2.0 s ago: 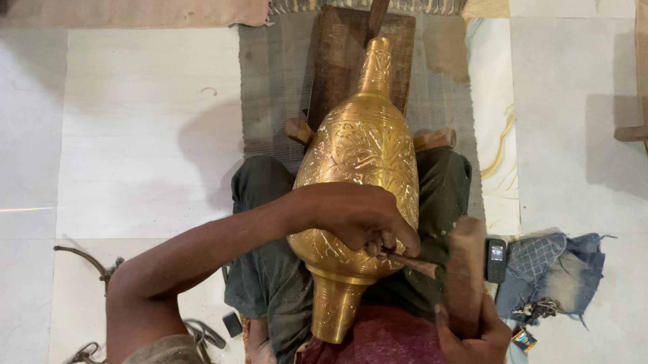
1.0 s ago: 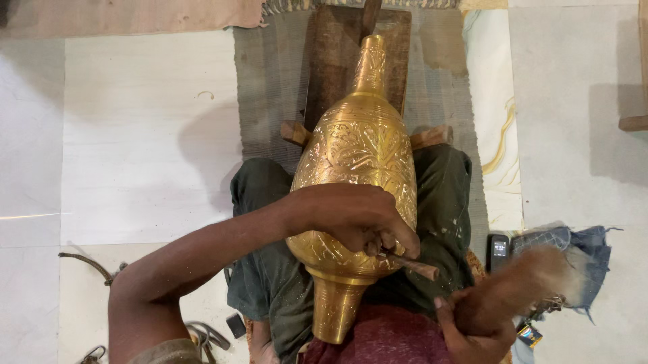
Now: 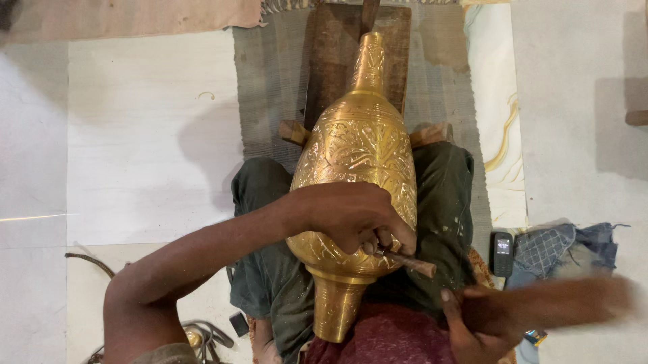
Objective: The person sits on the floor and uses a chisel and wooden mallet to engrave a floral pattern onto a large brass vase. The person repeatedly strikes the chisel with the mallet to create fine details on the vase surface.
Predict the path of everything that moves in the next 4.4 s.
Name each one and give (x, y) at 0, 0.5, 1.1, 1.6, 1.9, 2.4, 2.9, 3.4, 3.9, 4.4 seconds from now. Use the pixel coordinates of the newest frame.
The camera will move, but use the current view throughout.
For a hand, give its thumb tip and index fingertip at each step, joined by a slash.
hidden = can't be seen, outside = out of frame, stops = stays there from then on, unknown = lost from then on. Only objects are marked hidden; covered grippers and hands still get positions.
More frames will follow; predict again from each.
wooden mallet stick: (547, 305) (465, 278) (545, 304) (537, 310) (555, 319) (513, 298) (505, 286) (452, 269) (551, 311) (446, 274)
right hand: (445, 296)/(458, 289) (433, 300)/(448, 290) (445, 304)/(465, 300) (439, 297)/(459, 279) (451, 298)/(472, 298) (446, 288)/(463, 284) (442, 297)/(455, 294) (431, 300)/(447, 282) (449, 294)/(473, 292) (431, 300)/(446, 285)

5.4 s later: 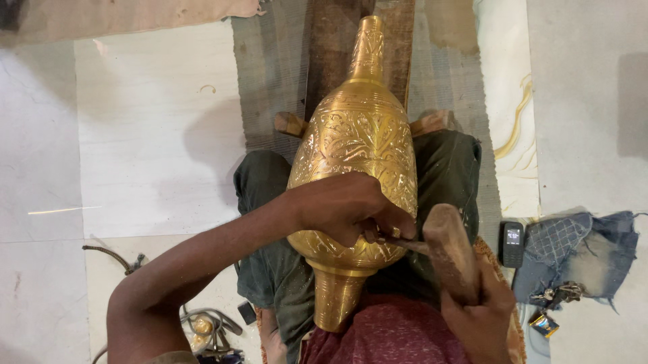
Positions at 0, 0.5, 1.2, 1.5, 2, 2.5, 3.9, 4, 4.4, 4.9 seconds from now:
small metal chisel: (405, 244) (407, 241) (393, 230) (361, 194) (363, 201) (359, 196) (372, 195) (369, 201) (380, 197) (386, 200)
wooden mallet stick: (452, 254) (458, 247) (443, 234) (451, 223) (402, 175) (396, 105) (401, 148) (387, 168) (401, 157) (447, 149)
left hand: (370, 236)/(411, 235) (368, 233)/(412, 227) (356, 230)/(400, 223) (349, 214)/(365, 192) (331, 219)/(352, 196) (340, 212)/(353, 196) (339, 226)/(362, 187) (342, 222)/(366, 185) (345, 222)/(369, 187) (349, 227)/(377, 191)
right hand: (442, 287)/(458, 261) (440, 280)/(455, 262) (441, 282)/(451, 255) (423, 270)/(433, 256) (420, 227)/(429, 194) (423, 180)/(421, 155) (433, 207)/(428, 176) (435, 214)/(433, 184) (437, 211)/(444, 189) (439, 212)/(447, 197)

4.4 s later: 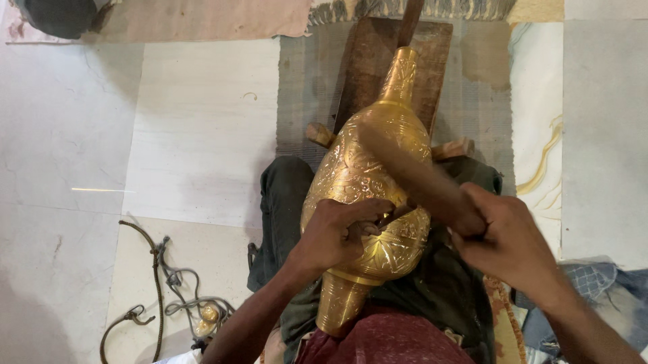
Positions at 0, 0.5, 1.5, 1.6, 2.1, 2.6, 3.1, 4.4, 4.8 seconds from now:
small metal chisel: (395, 214) (401, 217) (402, 226) (401, 227) (402, 229) (398, 234) (407, 241) (354, 203) (352, 203)
wooden mallet stick: (421, 180) (466, 177) (510, 199) (438, 213) (501, 220) (451, 235) (514, 265) (406, 173) (364, 161)
left hand: (359, 234)/(386, 203) (362, 239)/(393, 207) (354, 235)/(393, 216) (354, 232)/(394, 220) (355, 242)/(395, 219) (357, 235)/(401, 221) (359, 240)/(402, 228) (349, 221)/(355, 204) (346, 222)/(352, 202)
right hand: (451, 237)/(460, 216) (451, 237)/(462, 223) (459, 253)/(467, 249) (463, 265)/(472, 246) (457, 254)/(470, 263) (462, 280)/(467, 264) (477, 281)/(486, 277) (437, 225)/(440, 189) (442, 194)/(432, 170)

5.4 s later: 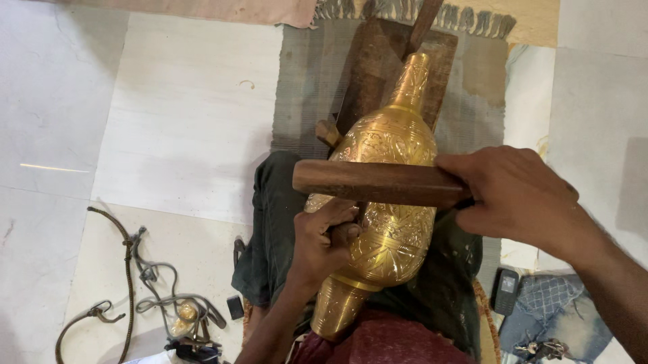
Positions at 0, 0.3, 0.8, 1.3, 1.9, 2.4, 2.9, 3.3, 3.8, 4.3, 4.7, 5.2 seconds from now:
small metal chisel: (361, 212) (363, 206) (364, 203) (368, 201) (374, 203) (392, 201) (400, 204) (406, 206) (413, 210) (417, 217) (422, 221) (425, 227)
wooden mallet stick: (383, 183) (371, 174) (374, 169) (386, 158) (401, 166) (458, 147) (440, 169) (449, 174) (550, 165) (508, 216) (532, 233) (584, 251)
left hand: (353, 223)/(358, 197) (357, 223)/(356, 201) (350, 236)/(360, 193) (343, 241)/(359, 193) (350, 229)/(367, 190) (356, 231)/(381, 186) (364, 226)/(392, 192) (370, 231)/(400, 190) (369, 235)/(406, 194) (380, 231)/(412, 207) (387, 232)/(419, 207) (393, 233)/(420, 211)
right hand: (464, 212)/(442, 180) (450, 212)/(435, 181) (441, 211)/(439, 184) (439, 211)/(432, 184) (448, 226)/(447, 199) (460, 211)/(463, 196) (473, 228)/(468, 200) (486, 226)/(487, 206) (486, 231)/(498, 228) (528, 271)/(533, 248) (544, 274)/(557, 265) (552, 279)/(567, 270)

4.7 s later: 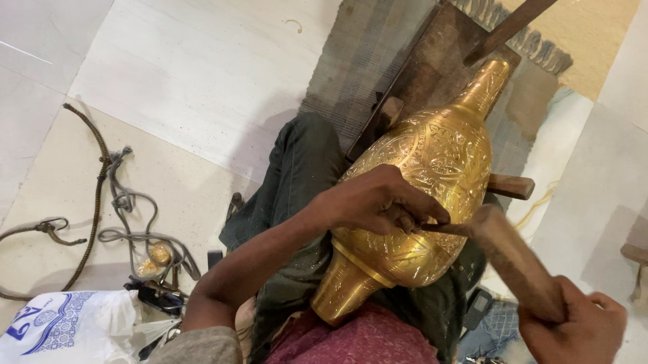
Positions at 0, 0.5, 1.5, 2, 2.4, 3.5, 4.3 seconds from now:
small metal chisel: (446, 230) (448, 237) (444, 250) (404, 195) (448, 244) (439, 265) (447, 276)
wooden mallet stick: (517, 264) (562, 293) (539, 311) (529, 291) (526, 309) (502, 281) (508, 285)
left hand: (404, 230)/(449, 216) (409, 232)/(451, 220) (396, 234)/(447, 237) (395, 223)/(411, 196) (408, 266)/(446, 237) (426, 283)/(457, 266) (420, 277)/(453, 272)
right hand: (517, 303)/(530, 298) (525, 309)/(541, 305) (533, 343)/(548, 324) (455, 325)/(469, 315) (427, 341)/(446, 325) (495, 325)/(512, 325) (478, 328)/(498, 316)

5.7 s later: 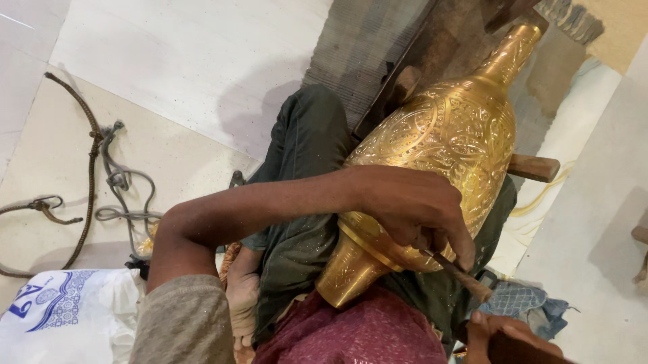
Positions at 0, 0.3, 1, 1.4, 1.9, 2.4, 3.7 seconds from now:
wooden mallet stick: (526, 350) (514, 301) (504, 307) (543, 356) (549, 360) (572, 358) outside
left hand: (426, 246)/(472, 270) (427, 256)/(470, 280) (432, 253)/(470, 275) (430, 254)/(473, 275) (435, 256)/(465, 268) (428, 245)/(467, 268) (421, 239)/(461, 259)
right hand: (488, 314)/(493, 325) (475, 318)/(482, 326) (478, 322)/(486, 328) (476, 317)/(483, 327) (482, 311)/(488, 320) (480, 317)/(482, 325) (471, 325)/(476, 334)

